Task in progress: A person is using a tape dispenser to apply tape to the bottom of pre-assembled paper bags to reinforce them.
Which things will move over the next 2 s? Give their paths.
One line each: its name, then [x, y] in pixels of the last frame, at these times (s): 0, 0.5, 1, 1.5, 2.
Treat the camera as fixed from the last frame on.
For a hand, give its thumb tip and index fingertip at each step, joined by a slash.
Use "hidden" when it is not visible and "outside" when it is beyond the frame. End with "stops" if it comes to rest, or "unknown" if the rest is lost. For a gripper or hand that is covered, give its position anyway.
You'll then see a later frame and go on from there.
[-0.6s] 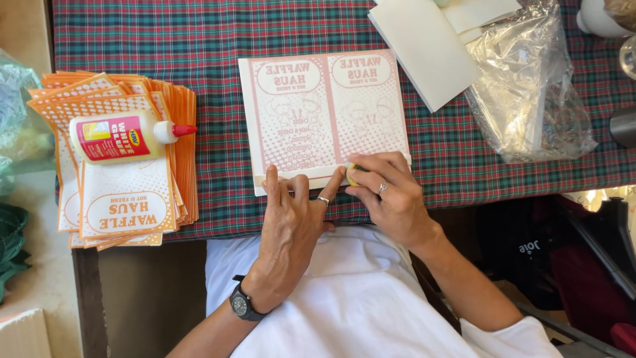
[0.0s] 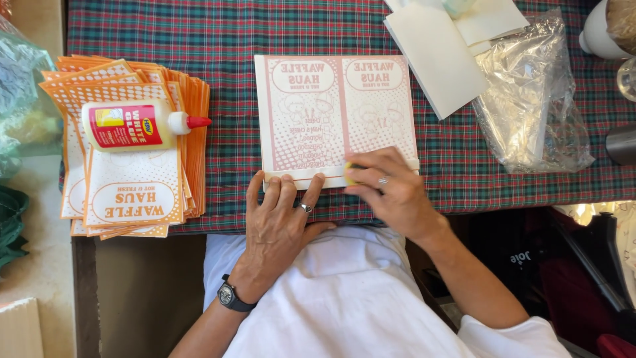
small yellow round tape roll: [352, 174] [401, 167] [330, 176] [301, 171] [308, 174]
left hand: [336, 220]/[322, 175] [334, 219]/[323, 175] [333, 221]/[310, 167] [331, 220]/[310, 166] [324, 181]/[314, 170]
right hand: [344, 184]/[345, 176] [391, 178]/[397, 166] [320, 187]/[327, 156] [293, 178]/[295, 150] [330, 181]/[329, 171]

